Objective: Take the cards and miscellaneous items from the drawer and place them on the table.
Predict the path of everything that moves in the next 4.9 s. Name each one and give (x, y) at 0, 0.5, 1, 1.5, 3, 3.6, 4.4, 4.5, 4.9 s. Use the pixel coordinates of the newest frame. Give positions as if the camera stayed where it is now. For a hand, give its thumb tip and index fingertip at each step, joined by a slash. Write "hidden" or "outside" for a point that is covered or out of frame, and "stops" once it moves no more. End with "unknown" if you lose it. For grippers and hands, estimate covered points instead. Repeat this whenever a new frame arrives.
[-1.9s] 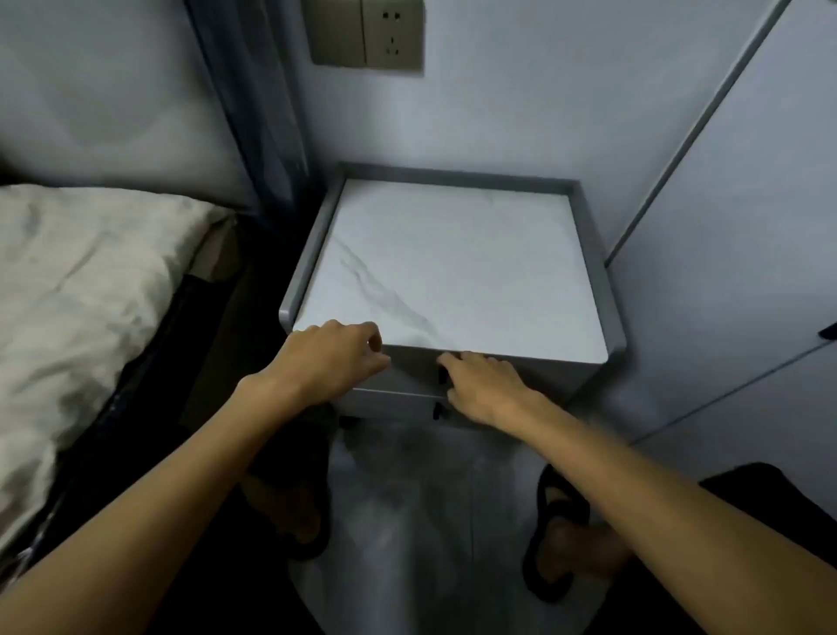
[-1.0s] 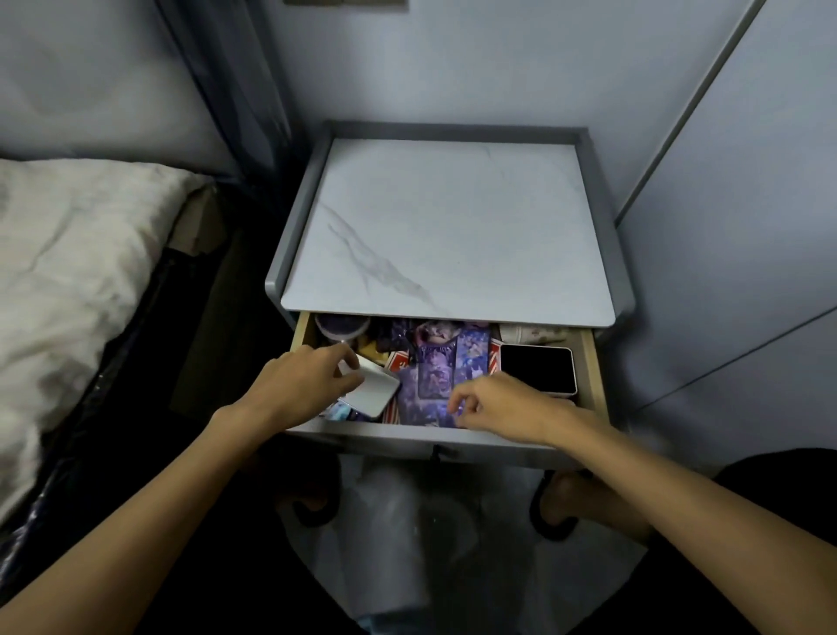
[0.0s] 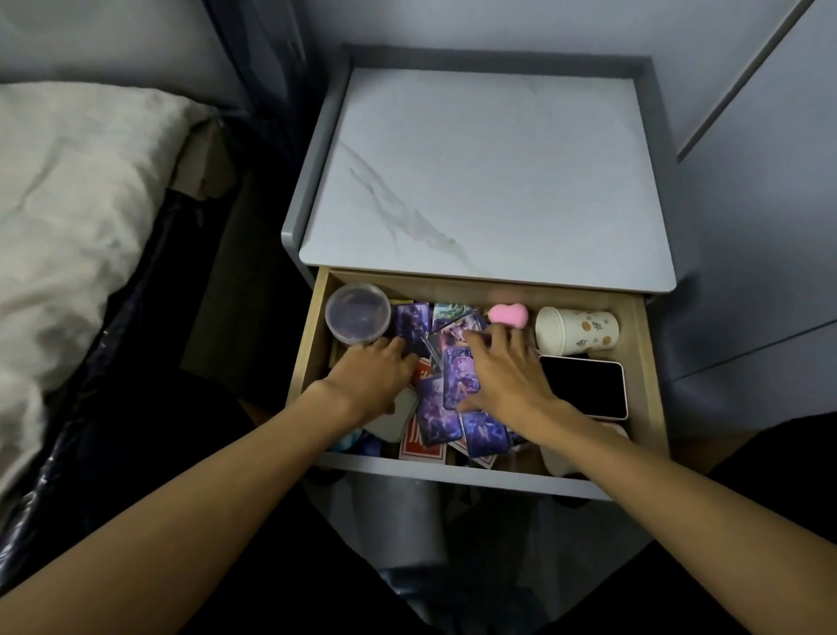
shallow metal tin: (390, 414) (381, 425) (404, 427) (423, 428) (363, 153) stops
bunch of purple cards: (467, 386) (498, 392) (488, 420) (512, 389) (504, 195) (512, 197) stops
single purple card: (437, 412) (437, 412) (447, 410) hidden (422, 218) stops
pair of reddish picture cards: (458, 333) (458, 333) (458, 333) (458, 333) (458, 333) (458, 333) (463, 315) (463, 310) (421, 279)
blue and dark purple card pair: (507, 358) (507, 358) (507, 358) (507, 358) (507, 358) (504, 374) hidden hidden hidden
left hand: (393, 398)/(415, 352) (395, 385)/(417, 358) (429, 396)/(435, 372) (430, 412)/(436, 392) (352, 141)/(330, 131) (410, 214)/(419, 180) (438, 345)/(452, 308) (434, 338)/(452, 307) (400, 308)/(400, 303)
right hand: (455, 403)/(470, 329) (494, 390)/(474, 342) (499, 432)/(482, 372) (500, 383)/(494, 349) (518, 179)/(540, 160) (467, 336)/(454, 315) (508, 338)/(488, 326) (511, 328)/(490, 314) (499, 328)/(479, 308)

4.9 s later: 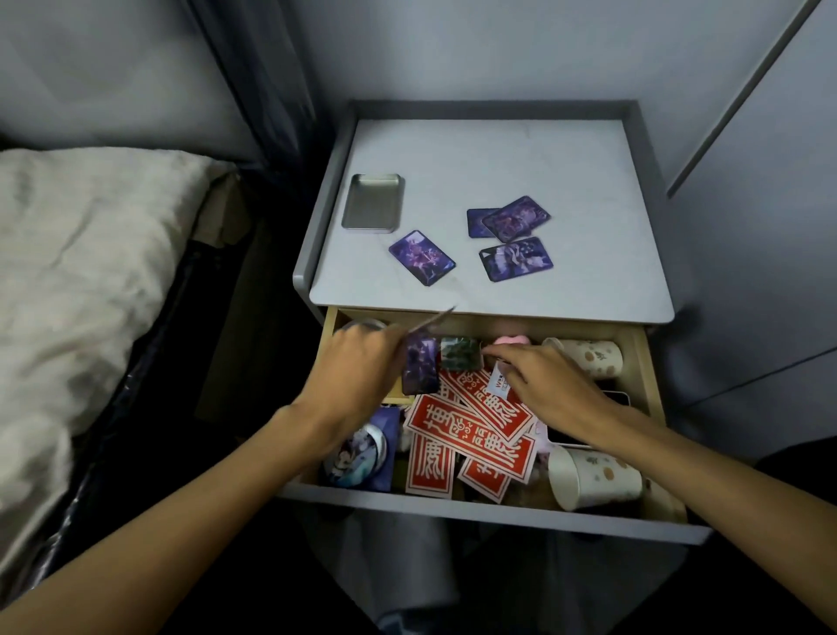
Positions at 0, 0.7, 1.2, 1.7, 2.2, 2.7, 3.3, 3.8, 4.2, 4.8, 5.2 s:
pair of reddish picture cards: (421, 323) (374, 315) (413, 211) (455, 193) (445, 200) stops
blue and dark purple card pair: hidden hidden (540, 242) (559, 226) stops
round anime badge: (356, 454) (356, 454) (356, 454) (356, 454) (356, 454) (366, 450) (353, 464) (374, 438) (404, 223) (449, 133) (459, 132)
dark blue square Star Rail card: (368, 448) (368, 448) (368, 448) (368, 448) (368, 448) (376, 448) (367, 463) (387, 445) (422, 245) (475, 146) (481, 150)
white box with black top: (588, 419) (588, 419) (588, 419) (588, 419) (588, 419) (587, 416) (516, 444) (497, 410) (566, 227) (597, 167) (588, 161)
left hand: (404, 346)/(404, 340) (355, 324)/(355, 334) (387, 237)/(408, 212) (432, 228)/(454, 188) (469, 352)/(488, 334) (356, 454)/(381, 406) (380, 436)/(429, 415) (389, 428)/(404, 407) (413, 215)/(412, 226) (453, 123)/(454, 134) (464, 120)/(454, 136)
right hand: (501, 361)/(481, 342) (431, 365)/(402, 334) (531, 255)/(513, 223) (588, 265)/(536, 213) (557, 430)/(528, 368) (544, 433)/(522, 377) (451, 430)/(467, 398) (477, 370)/(487, 375) (578, 215)/(582, 202) (565, 159)/(567, 150) (564, 132)/(549, 121)

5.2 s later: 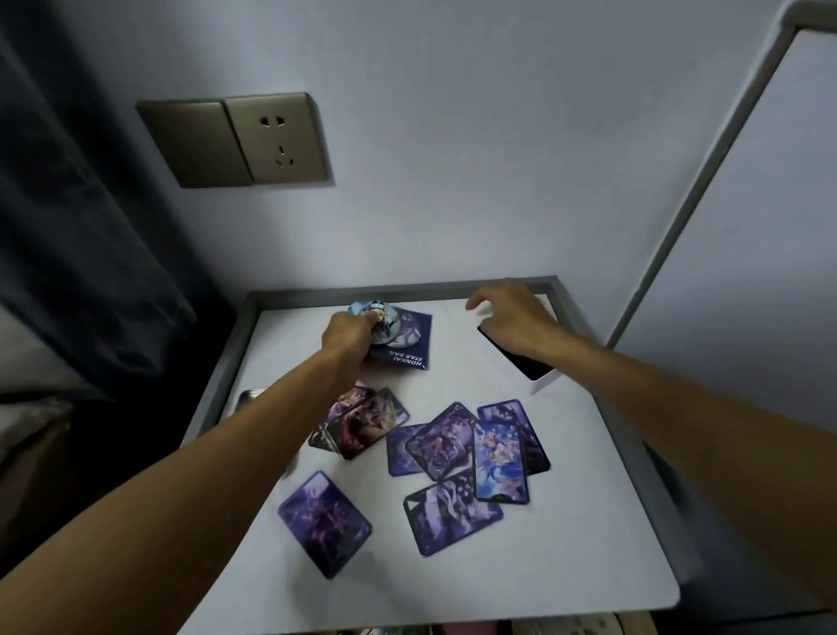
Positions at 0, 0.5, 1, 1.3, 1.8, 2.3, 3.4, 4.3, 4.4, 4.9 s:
round anime badge: (374, 321) (309, 337) (320, 343) stops
dark blue square Star Rail card: (402, 338) (391, 338) (377, 352) stops
clear plastic lidded jar: outside outside outside outside outside outside (241, 491) (260, 323) (264, 322) (289, 320)
square yellow wooden tray: outside outside outside outside outside outside (431, 466) (402, 336) stops
left hand: (377, 311)/(370, 325) (309, 326)/(294, 338) (304, 355)/(292, 345) outside outside/(283, 627) outside (253, 526)/(202, 423) (275, 346)/(244, 297) (279, 343)/(250, 297) (304, 335)/(268, 292)
right hand: (488, 319)/(470, 307) (396, 357)/(386, 325) (372, 416)/(354, 396) outside outside outside (487, 428)/(472, 435) (407, 338)/(437, 332) (398, 341)/(434, 329) (429, 354)/(416, 336)

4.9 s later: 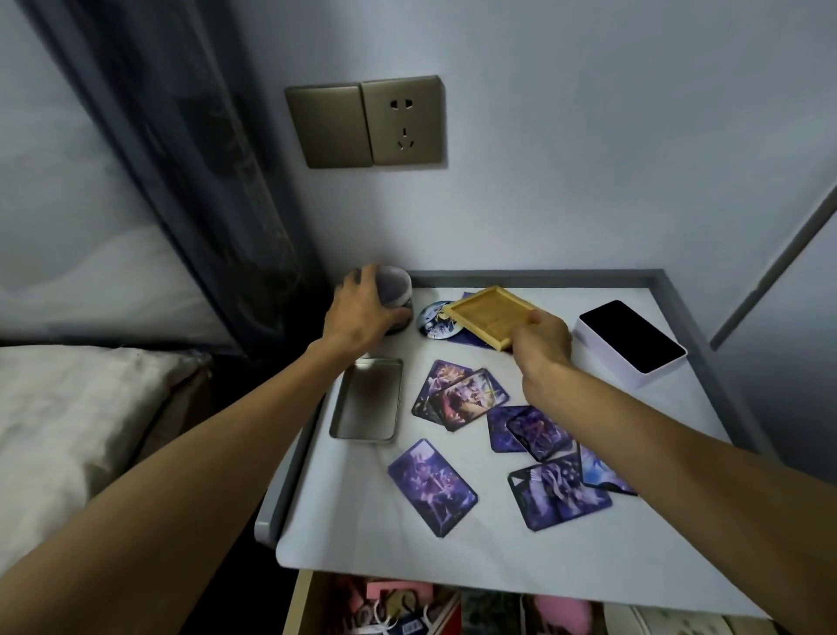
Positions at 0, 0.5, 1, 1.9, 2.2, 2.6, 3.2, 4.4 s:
round anime badge: (441, 319) (438, 310) (427, 308) (428, 322) stops
square yellow wooden tray: (496, 317) (518, 316) (539, 314) (542, 322) stops
square case with green picture and silver back: (490, 611) (490, 611) (490, 611) (508, 626) (499, 608) hidden hidden (540, 508)
pink makeup sponge: (564, 614) (564, 614) (564, 614) (564, 614) (564, 614) (564, 614) hidden (540, 554)
small white and red packet: outside outside outside outside outside outside outside (710, 418)
pink cartoon packet: outside outside outside outside outside outside outside (730, 475)
left hand: (406, 312)/(374, 269) (465, 345)/(470, 301) (480, 354)/(475, 315) outside/(508, 594) outside/(504, 579) outside/(527, 610) outside (561, 510)/(557, 483)
right hand: (526, 339)/(512, 321) (505, 349)/(532, 316) (535, 348)/(561, 320) outside outside outside outside (779, 465)/(761, 428)

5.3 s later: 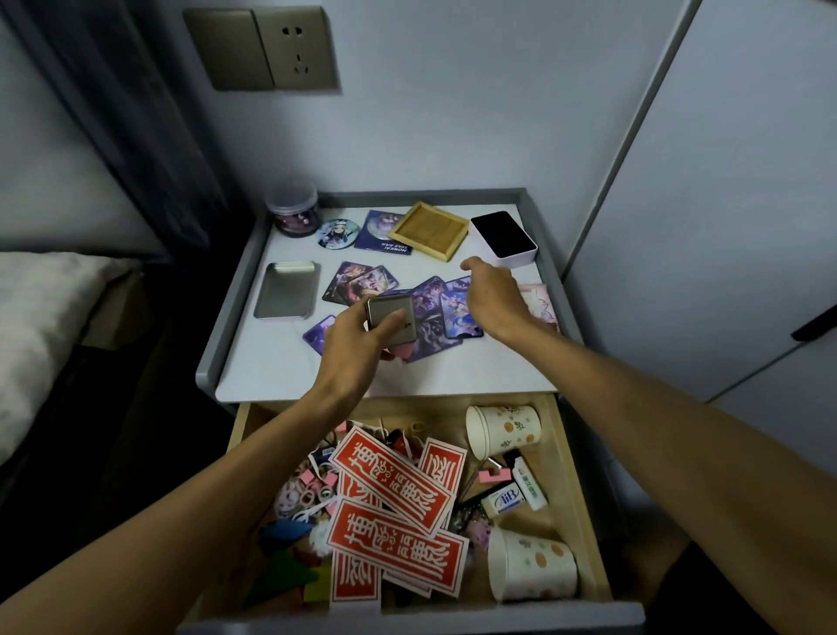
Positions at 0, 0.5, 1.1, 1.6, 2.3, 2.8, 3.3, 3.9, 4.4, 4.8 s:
square case with green picture and silver back: (391, 319) (369, 325) (320, 322) (245, 308) (273, 339) (269, 346) stops
pink makeup sponge: (399, 351) (381, 355) (352, 342) (384, 287) (416, 254) (457, 250) (461, 247) stops
small white and red packet: (509, 283) (496, 281) (473, 276) stops
bunch of red printed paper strips: (395, 520) (395, 520) (395, 520) (395, 520) (395, 520) (395, 520) (395, 520) (397, 512) (403, 508) (412, 509)
left hand: (397, 310)/(394, 297) (376, 315)/(376, 303) (317, 314)/(336, 311) (242, 311)/(251, 287) (291, 349)/(276, 310) (366, 340)/(360, 299) (366, 335)/(362, 302) (359, 525)/(337, 450) (371, 533)/(340, 480) (378, 541)/(335, 490)
right hand: (490, 285)/(470, 262) (496, 264)/(493, 252) (334, 350)/(339, 312) (380, 295)/(382, 272) (418, 263)/(424, 243) (457, 246)/(455, 230) (446, 242)/(450, 222) (405, 513)/(438, 448) (415, 493)/(435, 432) (436, 496)/(432, 480)

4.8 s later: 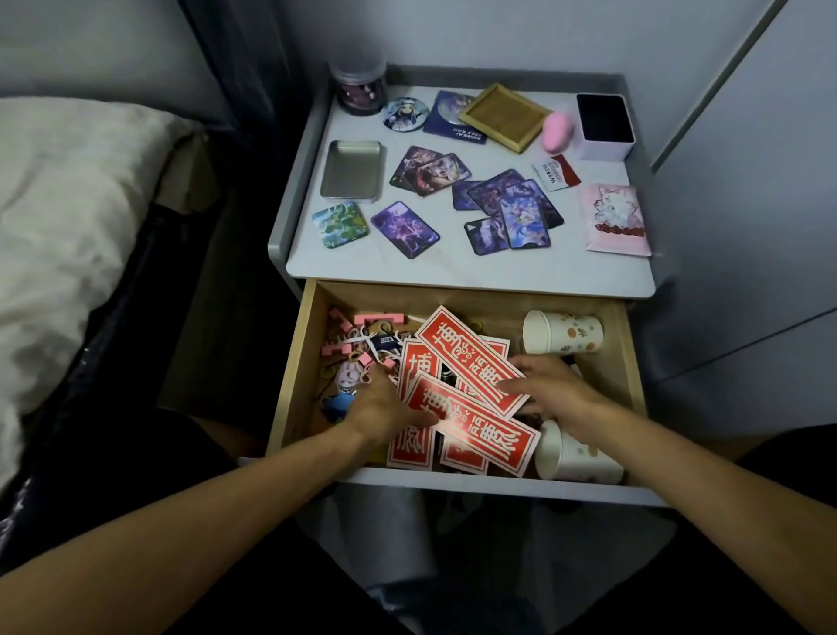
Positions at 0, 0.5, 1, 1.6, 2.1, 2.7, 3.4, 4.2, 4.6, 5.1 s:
bunch of red printed paper strips: (464, 399) (457, 399) (450, 386) (439, 393) (444, 353) (429, 219) (463, 99) (472, 96) stops
patterned paper cup: (562, 333) (562, 333) (562, 333) (562, 333) (562, 333) (562, 333) (562, 333) (562, 333) (569, 333) (554, 354)
patterned paper cup: (578, 456) (578, 456) (578, 456) (578, 456) (578, 456) (578, 456) (574, 456) (570, 456) (579, 436) (605, 354)
left hand: (437, 419)/(394, 373) (436, 412)/(421, 384) (429, 380)/(431, 380) (414, 374)/(382, 344) (407, 392)/(419, 379) (446, 214)/(454, 219) (412, 127)/(420, 137) (519, 344)/(517, 334) (560, 338)/(548, 349) (545, 324)/(537, 336)
right hand: (494, 388)/(490, 375) (463, 426)/(469, 374) (458, 404)/(458, 381) (469, 384)/(456, 376) (484, 359)/(467, 336) (447, 235)/(437, 218) (502, 79)/(511, 55) (579, 451)/(535, 441) (587, 431)/(597, 422) (605, 329)/(613, 322)

